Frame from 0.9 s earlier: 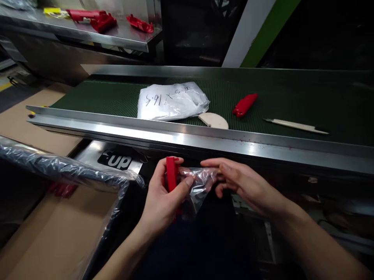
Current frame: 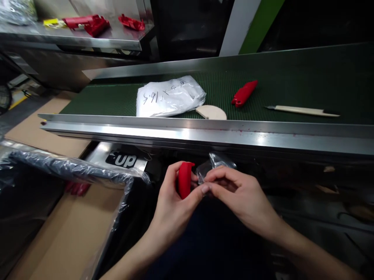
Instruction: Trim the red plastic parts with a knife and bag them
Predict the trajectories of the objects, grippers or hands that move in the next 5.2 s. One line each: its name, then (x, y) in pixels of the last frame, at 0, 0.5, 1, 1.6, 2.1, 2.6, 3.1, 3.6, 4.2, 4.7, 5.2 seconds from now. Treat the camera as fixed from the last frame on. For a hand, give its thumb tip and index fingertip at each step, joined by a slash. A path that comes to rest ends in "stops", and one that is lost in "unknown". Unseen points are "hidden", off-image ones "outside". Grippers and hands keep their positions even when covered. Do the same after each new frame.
red plastic part: (185, 180) (183, 181) (198, 188) (194, 185) (200, 173) (207, 187) (201, 184) (194, 178) (179, 186) (175, 192) (181, 188)
small clear plastic bag: (213, 166) (211, 173) (210, 173) (189, 174) (178, 161) (190, 166) (197, 164) (180, 169) (166, 166) (166, 179) (173, 175)
left hand: (208, 185)/(193, 169) (204, 184)/(192, 172) (196, 197)/(194, 164) (176, 183)/(174, 163) (179, 178)/(169, 161) (181, 169)/(180, 171) (179, 173)/(179, 174) (179, 181)/(180, 179) (166, 186)/(170, 187) (160, 181)/(162, 183) (169, 186)/(172, 188)
right hand: (205, 182)/(205, 181) (203, 190)/(204, 189) (210, 186)/(203, 184) (227, 197)/(216, 192) (227, 179)/(223, 175) (244, 215)/(231, 210) (239, 216)/(219, 206) (214, 199)/(209, 194) (205, 205)/(189, 203) (206, 212)/(190, 208) (200, 201)/(189, 198)

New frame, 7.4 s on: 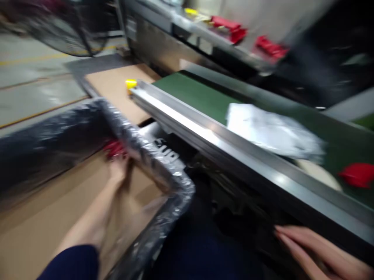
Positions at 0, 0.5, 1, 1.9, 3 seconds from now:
red plastic part: (358, 175) (357, 167) outside (360, 256) (299, 241)
right hand: (298, 244)/(289, 230) outside outside outside outside

